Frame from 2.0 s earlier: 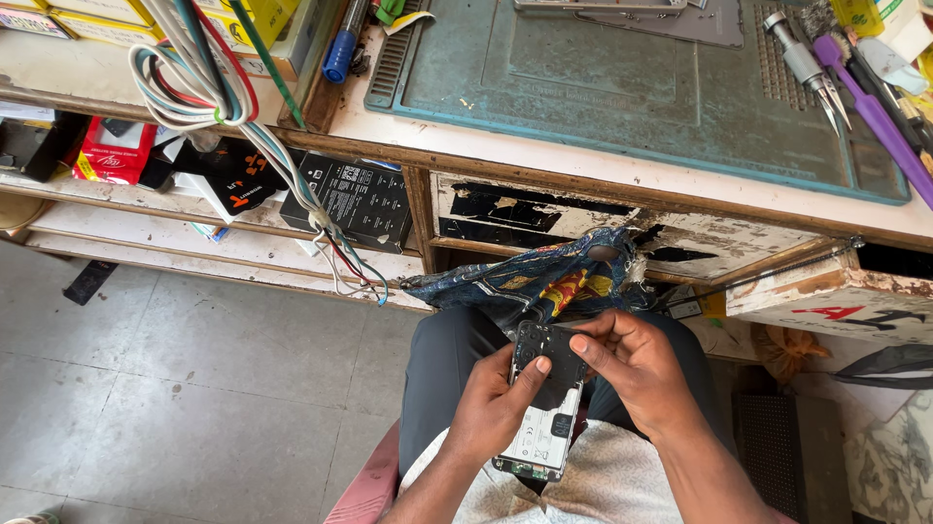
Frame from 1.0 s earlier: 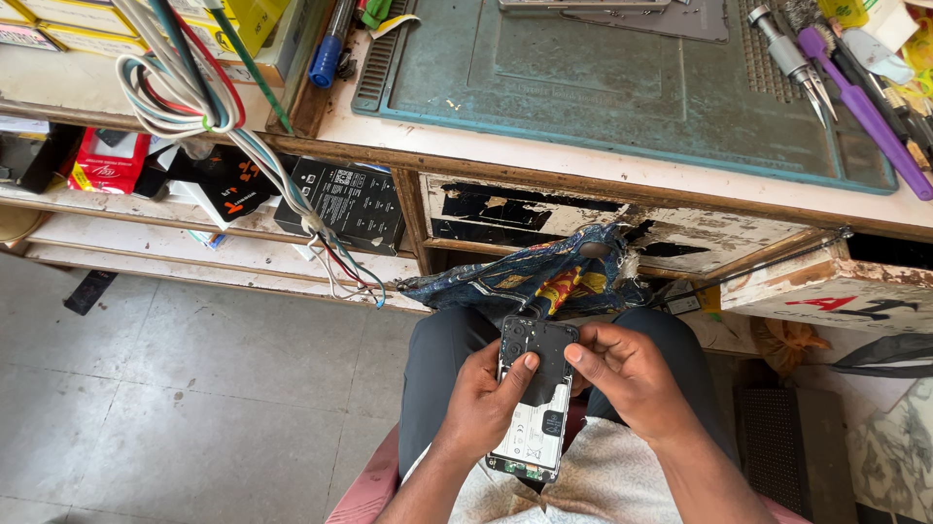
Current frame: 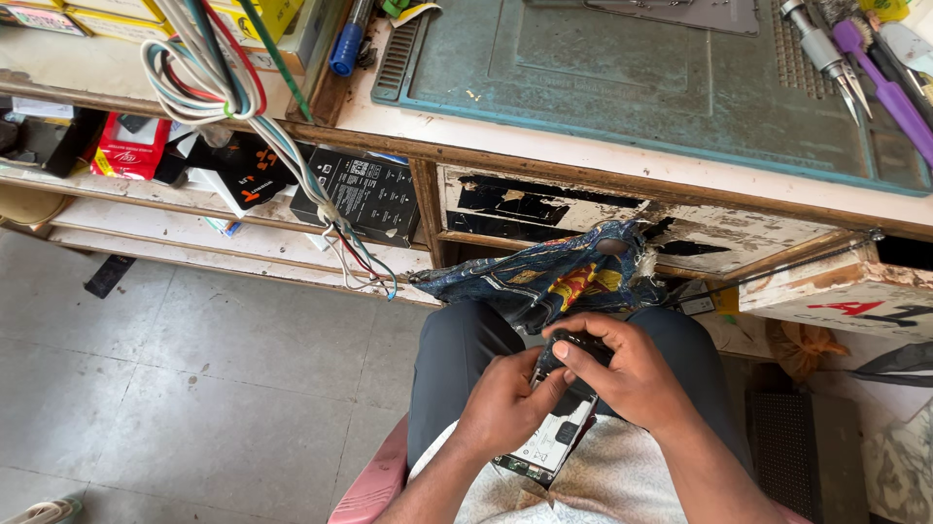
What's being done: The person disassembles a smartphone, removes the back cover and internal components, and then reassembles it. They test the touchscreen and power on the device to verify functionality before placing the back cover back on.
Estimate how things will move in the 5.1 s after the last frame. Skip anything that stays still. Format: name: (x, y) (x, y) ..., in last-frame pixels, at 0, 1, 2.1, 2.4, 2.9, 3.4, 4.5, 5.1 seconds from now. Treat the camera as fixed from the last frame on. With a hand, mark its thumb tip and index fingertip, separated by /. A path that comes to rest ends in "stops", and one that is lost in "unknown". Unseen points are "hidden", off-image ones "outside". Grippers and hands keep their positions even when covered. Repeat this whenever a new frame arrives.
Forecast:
opened smartphone body: (557, 410) (550, 395) (519, 373) (515, 371) (521, 372) (524, 373) (520, 369) (520, 361)
black motherboard cover: (577, 355) (559, 351) (505, 321) (502, 322) (510, 321) (511, 316) (686, 82) (695, 95)
left hand: (571, 376)/(553, 378) (548, 348)/(563, 349) (447, 326)/(535, 316) (431, 321)/(536, 312) (435, 321)/(536, 315) (462, 319)/(535, 322) (448, 312)/(552, 322) (449, 314)/(533, 302)
right hand: (559, 349)/(549, 336) (707, 316)/(715, 281) outside (634, 242)/(644, 231) (533, 372)/(523, 343) (538, 343)/(535, 330) (724, 97)/(720, 74) outside

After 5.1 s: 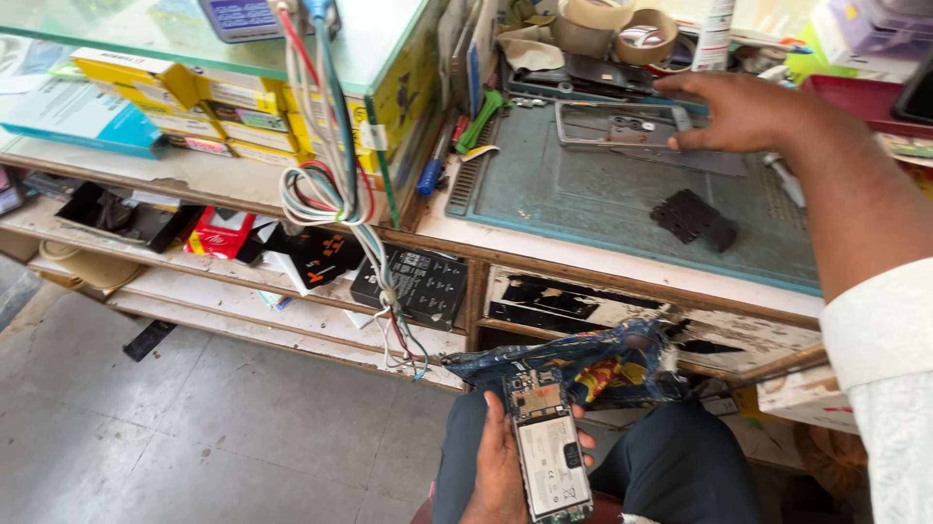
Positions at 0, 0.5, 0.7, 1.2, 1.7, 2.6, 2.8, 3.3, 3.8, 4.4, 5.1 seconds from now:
opened smartphone body: (548, 444) (552, 444) (547, 441) (528, 442) (516, 433) (508, 434) (511, 437) (521, 450) (525, 450) (529, 451) (544, 460)
silver phone frame: (624, 125) (637, 111) (645, 84) (537, 356) (517, 433) (510, 438) (513, 440) (522, 452) (526, 451) (530, 450) (544, 463)
left hand: (484, 394)/(560, 389) (491, 395)/(565, 387) (487, 399)/(557, 386) (448, 411)/(533, 380) (433, 405)/(514, 373) (427, 403)/(504, 359) (430, 402)/(513, 360) (442, 399)/(534, 371) (442, 395)/(532, 371) (452, 398)/(538, 377) (473, 409)/(556, 406)
right hand: (673, 148)/(661, 82) (679, 154)/(665, 78) (690, 150)/(696, 56) (568, 437)/(585, 347) (526, 500)/(561, 418) (521, 515)/(559, 431) (528, 494)/(541, 447) (514, 468)/(534, 445) outside/(535, 436) outside/(536, 440) (523, 443)/(549, 367)

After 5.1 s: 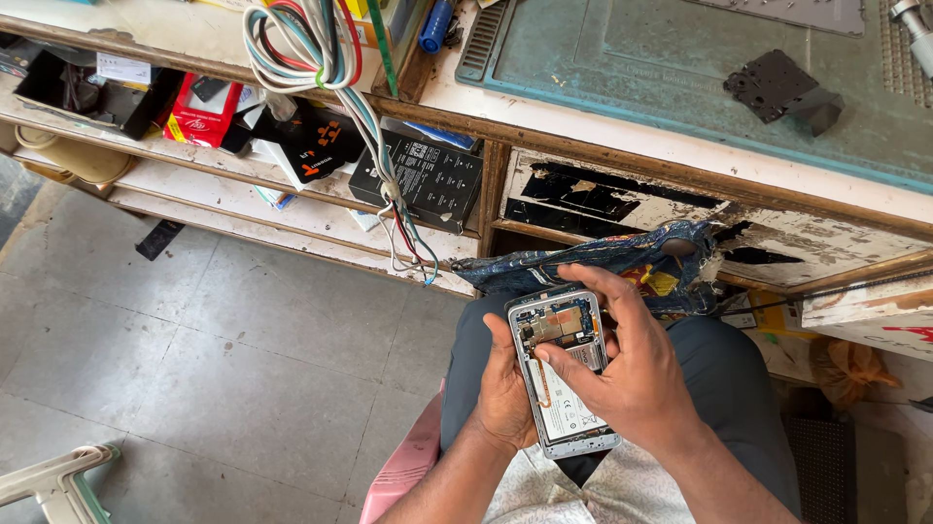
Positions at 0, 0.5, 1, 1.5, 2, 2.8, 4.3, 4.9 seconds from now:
opened smartphone body: (563, 370) (568, 373) (570, 375) (568, 377) (568, 376) (576, 383) (568, 368) (558, 346)
silver phone frame: (564, 374) (570, 378) (572, 380) (571, 381) (571, 380) (579, 386) (569, 370) (558, 346)
left hand: (485, 317)/(578, 314) (494, 320)/(584, 317) (497, 321)/(583, 320) (494, 320)/(582, 319) (495, 320)/(584, 320) (522, 329)/(591, 328) (490, 308)/(588, 299) (481, 307)/(555, 279)
right hand: (542, 353)/(575, 271) (541, 351)/(572, 275) (541, 353)/(574, 280) (544, 356)/(573, 284) (543, 352)/(573, 290) (558, 351)/(582, 284) (572, 356)/(611, 272) (549, 414)/(588, 308)

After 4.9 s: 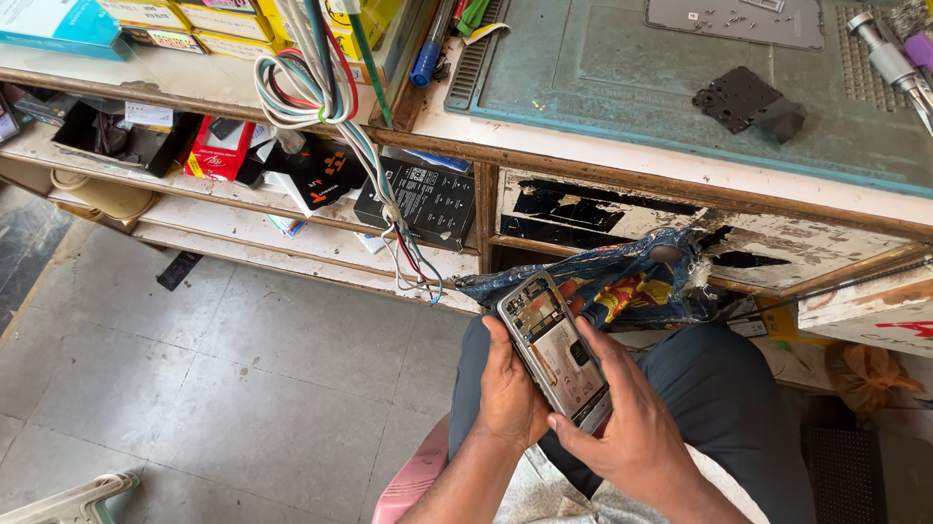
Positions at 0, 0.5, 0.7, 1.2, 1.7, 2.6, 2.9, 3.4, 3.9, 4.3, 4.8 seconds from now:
opened smartphone body: (557, 354) (566, 341) (574, 341) (583, 354) (584, 354) (584, 354) (583, 351) (573, 348) (576, 352) (588, 345) (598, 356)
silver phone frame: (557, 354) (566, 341) (574, 341) (583, 354) (584, 354) (584, 354) (583, 351) (566, 353) (559, 367) (564, 378) (559, 389)
left hand: (482, 318)/(553, 290) (510, 319)/(551, 297) (520, 329)/(546, 301) (535, 330)/(558, 309) (538, 335)/(556, 318) (538, 332)/(558, 319) (546, 335)/(557, 310) (570, 347)/(547, 302) (588, 358)/(541, 308) (572, 359)/(551, 298) (560, 374)/(563, 307)
right hand: (551, 421)/(584, 316) (562, 406)/(594, 312) (574, 392)/(618, 313) (594, 374)/(608, 336) (597, 376)/(610, 338) (595, 376)/(607, 337) (593, 375)/(606, 331) (596, 381)/(588, 327) (591, 401)/(592, 333) (605, 381)/(618, 304) (754, 103)/(796, 64)

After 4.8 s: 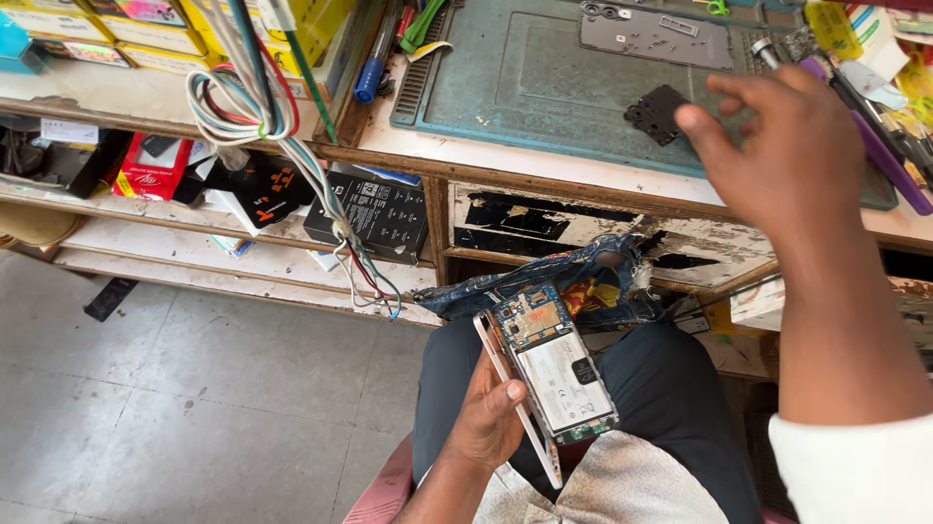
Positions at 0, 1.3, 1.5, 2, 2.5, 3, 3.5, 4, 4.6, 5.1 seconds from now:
opened smartphone body: (554, 364) (562, 369) (563, 369) (565, 371) (568, 374) (567, 378) (569, 376) (567, 380) stops
black motherboard cover: (665, 115) (546, 329) (546, 330) (548, 330) (549, 332) (553, 334) (556, 336) (556, 340) stops
silver phone frame: (518, 399) (533, 403) (534, 403) (537, 405) (538, 406) stops
left hand: (517, 384)/(520, 318) (540, 397)/(536, 324) (540, 399)/(537, 325) (544, 400)/(536, 324) (548, 403)/(540, 325) (554, 410)/(542, 321) (558, 411)/(542, 322) (559, 407)/(541, 323) (565, 402)/(544, 328) (562, 399)/(542, 329)
right hand: (681, 123)/(715, 88) (547, 337)/(549, 295) (547, 336)/(552, 297) (548, 334)/(558, 300) (544, 339)/(564, 299) (544, 341)/(570, 300) (551, 339)/(565, 315) (553, 344)/(555, 309) (580, 322)/(566, 318) (577, 320)/(564, 316)

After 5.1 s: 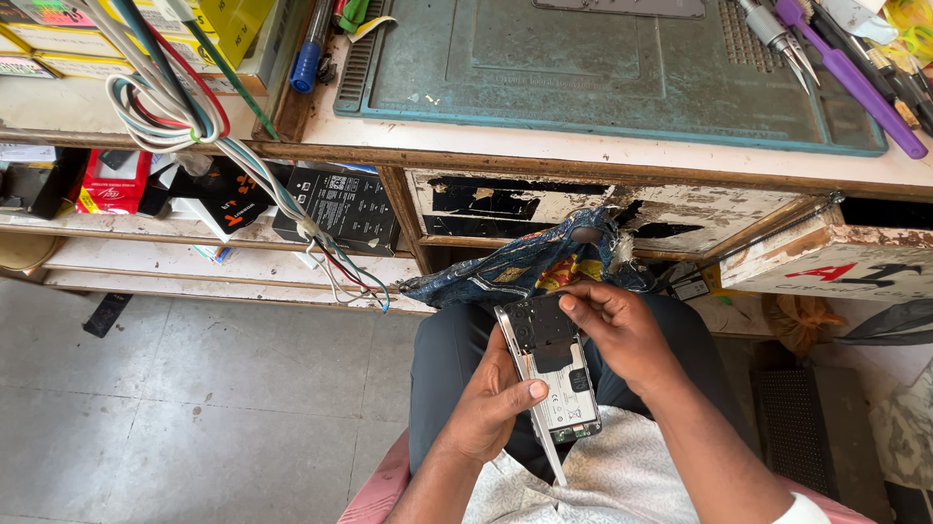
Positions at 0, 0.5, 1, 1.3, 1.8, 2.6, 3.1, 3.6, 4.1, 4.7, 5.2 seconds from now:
opened smartphone body: (553, 368) (548, 366) (560, 371) (570, 385) (547, 364) (557, 368) (559, 366) (552, 365) (555, 369) stops
black motherboard cover: (542, 327) (538, 327) (548, 331) (564, 341) (535, 319) (546, 321) (550, 321) (541, 325) stops
left hand: (545, 385)/(528, 313) (545, 388)/(527, 312) (550, 395)/(537, 314) (553, 402)/(545, 323) (531, 384)/(523, 302) (549, 398)/(538, 308) (552, 396)/(536, 309) (542, 390)/(529, 306) (546, 388)/(532, 308) (542, 380)/(524, 309) (548, 384)/(525, 312)
right hand: (563, 302)/(550, 298) (559, 323)/(544, 321) (567, 331)/(557, 324) (584, 346)/(573, 332) (553, 327)/(544, 294) (527, 330)/(535, 292) (538, 323)/(542, 285) (573, 329)/(570, 329) (587, 315)/(569, 311) (577, 329)/(562, 298) (568, 337)/(564, 318)

